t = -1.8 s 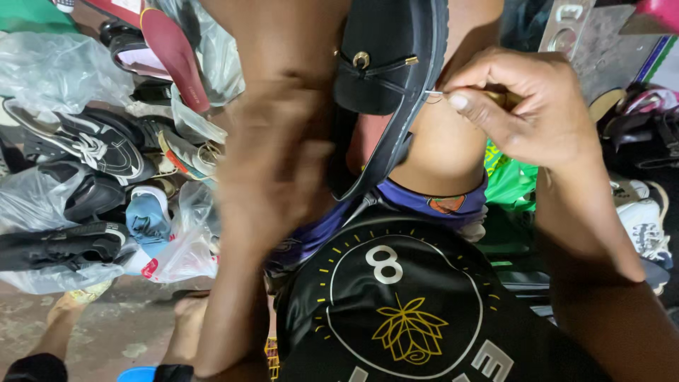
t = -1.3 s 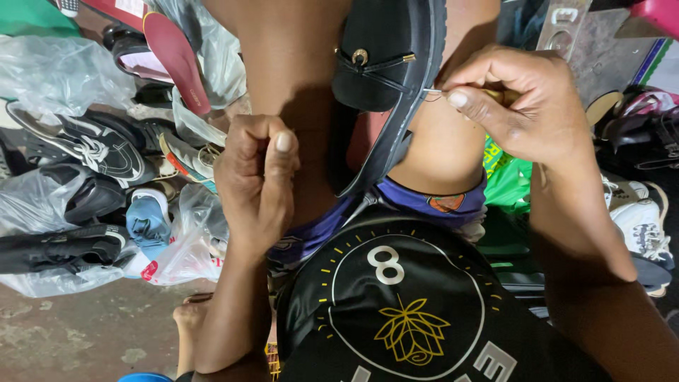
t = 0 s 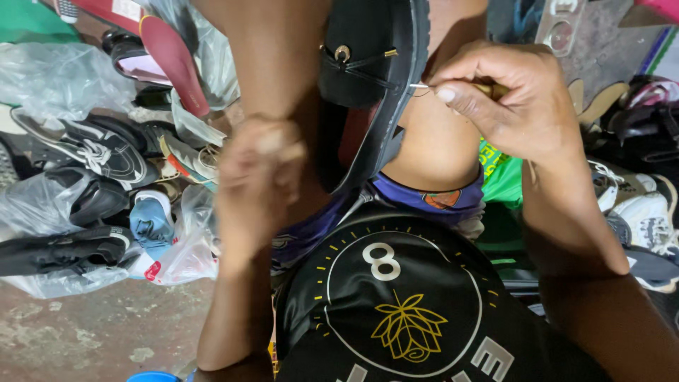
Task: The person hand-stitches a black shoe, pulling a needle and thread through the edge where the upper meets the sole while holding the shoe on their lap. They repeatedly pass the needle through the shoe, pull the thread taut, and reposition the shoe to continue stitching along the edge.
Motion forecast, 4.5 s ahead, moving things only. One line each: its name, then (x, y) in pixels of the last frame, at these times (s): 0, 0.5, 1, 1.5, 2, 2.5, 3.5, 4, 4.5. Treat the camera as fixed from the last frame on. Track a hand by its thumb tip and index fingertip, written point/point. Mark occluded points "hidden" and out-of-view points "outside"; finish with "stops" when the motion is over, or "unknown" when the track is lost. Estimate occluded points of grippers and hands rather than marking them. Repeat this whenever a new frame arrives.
black slingback loafer: (369, 80) (374, 80) (368, 83) (371, 79) (373, 78) (374, 54) (372, 48) stops
stitching awl: (472, 89) (482, 82) (473, 83) (428, 85) (496, 79) (460, 106) (499, 70) (489, 79) (509, 75)
black thread: (419, 92) (268, 117) (265, 113) (268, 111) (438, 86) (295, 107) (441, 90) stops
left hand: (280, 130)/(293, 141) (359, 106)/(367, 97) (373, 105)/(374, 103) (361, 107)/(350, 116) (343, 113)/(324, 103) (424, 111)/(432, 94) (416, 99)/(418, 87) (414, 100)/(423, 82) (426, 91)/(414, 82)
right hand: (439, 92)/(443, 91) (444, 91)/(440, 76) (440, 96)/(444, 79) (416, 92)/(453, 81) (475, 91)/(524, 93) (444, 112)/(496, 104) (466, 78)/(471, 84) (455, 83)/(467, 94) (483, 80)/(486, 88)

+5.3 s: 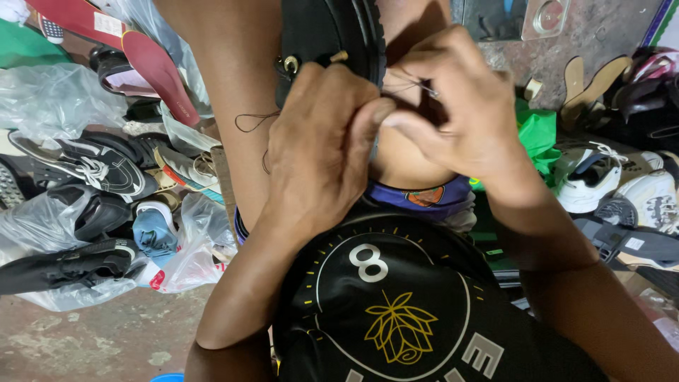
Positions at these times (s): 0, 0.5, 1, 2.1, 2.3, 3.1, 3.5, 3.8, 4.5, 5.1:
black slingback loafer: (329, 55) (326, 67) (318, 64) (343, 87) (338, 85) (344, 85) (338, 90) (337, 86) (328, 87) (337, 89)
stitching awl: (430, 90) (435, 133) hidden (416, 101) (417, 100) (468, 102) (470, 96) (416, 77) (416, 46) (440, 84)
black thread: (395, 91) (386, 121) (408, 96) (398, 105) (394, 101) (402, 80) (402, 97) (212, 122) (308, 141) (221, 81)
left hand: (384, 100)/(376, 95) (389, 139)/(376, 45) (414, 150)/(361, 40) (316, 142)/(287, 173) (224, 146)/(222, 181) (315, 130)/(285, 152) (301, 156)/(294, 142) (316, 129)/(289, 160) (283, 118)/(265, 103) (311, 128)/(290, 115)
right hand: (395, 107)/(413, 82) (421, 147)/(428, 133) (608, 47)/(605, 33) (358, 130)/(401, 58) (354, 125)/(395, 54) (405, 139)/(457, 24) (423, 89)/(442, 97) (408, 60)/(421, 72) (392, 42)/(408, 55) (466, 37)/(460, 33)

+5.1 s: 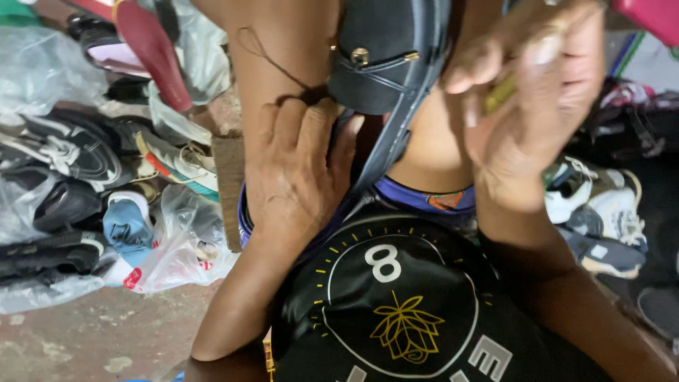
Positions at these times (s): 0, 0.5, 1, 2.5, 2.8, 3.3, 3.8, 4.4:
black slingback loafer: (387, 83) (381, 73) (387, 86) (382, 78) (378, 73) (402, 84) (399, 85) (390, 84)
stitching awl: (507, 87) (470, 68) hidden (452, 85) (432, 78) (493, 82) (499, 86) (497, 89)
black thread: (271, 62) (267, 61) (268, 70) (285, 80) (281, 80) (294, 121) (253, 119) (267, 144)
left hand: (352, 121)/(334, 106) (341, 125)/(318, 149) (331, 129)/(301, 167) (400, 129)/(392, 106) (398, 122)/(390, 99) (168, 140)/(177, 140) (343, 144)/(334, 134) (362, 128)/(364, 138)
right hand: (550, 41)/(533, 37) (438, 59)/(452, 66) (491, 7)/(484, 41) (476, 100)/(458, 83) (436, 81)/(440, 84) (463, 82)/(466, 84) (464, 82)/(470, 88) (451, 88)/(453, 77)

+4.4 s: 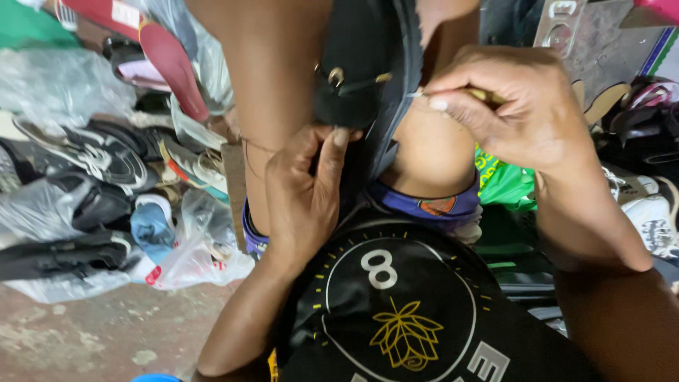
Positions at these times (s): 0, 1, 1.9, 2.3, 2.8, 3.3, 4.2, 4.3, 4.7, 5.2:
black slingback loafer: (368, 93) (360, 95) (365, 87) (375, 86) (375, 41) (380, 47) (365, 50) (371, 49) (376, 82) (368, 91)
stitching awl: (472, 95) (425, 91) (436, 83) (503, 83) (509, 102) (515, 121) hidden hidden hidden (445, 99)
black thread: (253, 151) (271, 145) (422, 102) (442, 95) (295, 152) (447, 111) (440, 94) (456, 80) (435, 93) (427, 105)
left hand: (341, 135)/(347, 144) (358, 121)/(358, 83) (363, 125)/(364, 108) (377, 145)/(360, 129) (425, 99)/(431, 83) (426, 122)/(433, 67) (456, 140)/(438, 22) (455, 137)/(438, 18) (361, 135)/(353, 87) (302, 145)/(272, 186)
right hand: (428, 95)/(429, 85) (431, 99)/(447, 83) (431, 84)/(475, 99) (476, 88)/(506, 97) (434, 152)/(461, 114) (472, 128)/(476, 123) (673, 14)/outside unknown

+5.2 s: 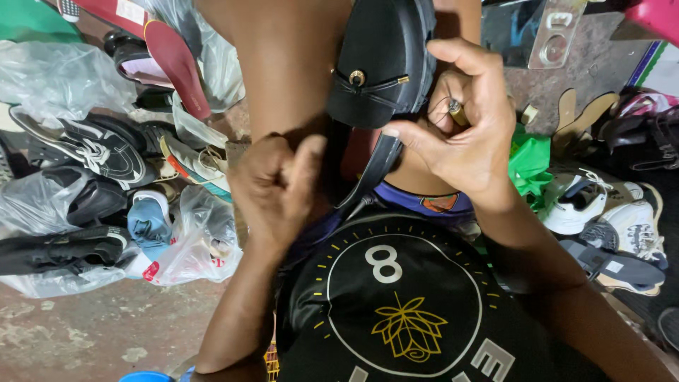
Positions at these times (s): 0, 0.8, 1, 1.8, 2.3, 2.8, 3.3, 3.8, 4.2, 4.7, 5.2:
stitching awl: (454, 106) (459, 106) (459, 104) (452, 102) (507, 127) (515, 100) (439, 94) (549, 80) (463, 114) (443, 95) (425, 89)
black thread: (437, 111) (442, 115) (441, 112) (272, 137) (452, 87) (449, 97) (280, 127) (296, 129) (295, 132) (294, 132) (286, 136)
left hand: (314, 145)/(283, 185) (329, 153)/(326, 142) (306, 141)/(301, 127) (311, 141)/(298, 142) (350, 128)/(336, 151) (352, 147)/(340, 138) (370, 138)/(356, 149) (405, 145)/(378, 122) (403, 137)/(399, 114) (397, 139)/(397, 112) (395, 137)/(393, 108)
right hand: (393, 129)/(445, 58) (393, 125)/(446, 56) (393, 127)/(443, 57) (387, 123)/(441, 47) (430, 142)/(487, 43) (467, 94)/(479, 108) (412, 68)/(425, 86) (580, 35)/(538, 42) (453, 111)/(440, 91) (463, 109)/(443, 90) (441, 95)/(430, 88)

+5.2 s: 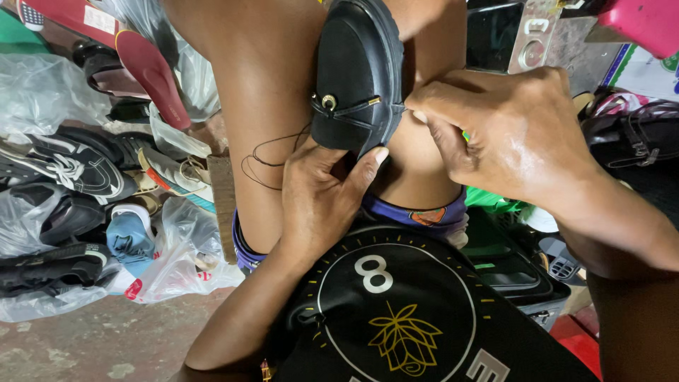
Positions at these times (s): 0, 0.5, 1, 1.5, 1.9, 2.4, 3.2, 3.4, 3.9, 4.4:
black slingback loafer: (356, 108) (367, 117) (375, 113) (368, 115) (370, 123) (365, 117) (364, 118) (365, 119) (364, 124) (368, 85)
stitching awl: (407, 107) (458, 104) (464, 97) (465, 109) (479, 114) (422, 113) (414, 108) (434, 104) (478, 88) (464, 127)
black thread: (267, 157) (291, 150) (240, 159) (242, 150) (271, 152) (268, 146) (260, 147) (259, 148) (431, 96) (289, 161)
left hand: (380, 154)/(376, 125) (230, 178)/(237, 174) (320, 172)/(303, 143) (298, 170)/(313, 176) (349, 150)/(357, 151) (364, 144)/(368, 138) (356, 143)/(356, 136) (357, 144)/(353, 146) (326, 157)/(316, 155) (436, 128)/(451, 105)
right hand: (424, 113)/(413, 107) (428, 107)/(432, 104) (428, 100)/(436, 103) (428, 110)/(429, 106) (444, 119)/(439, 108) (438, 114)/(437, 106) (418, 116)/(464, 111) (419, 117)/(465, 102) (486, 97)/(521, 101) (454, 138)/(500, 130)

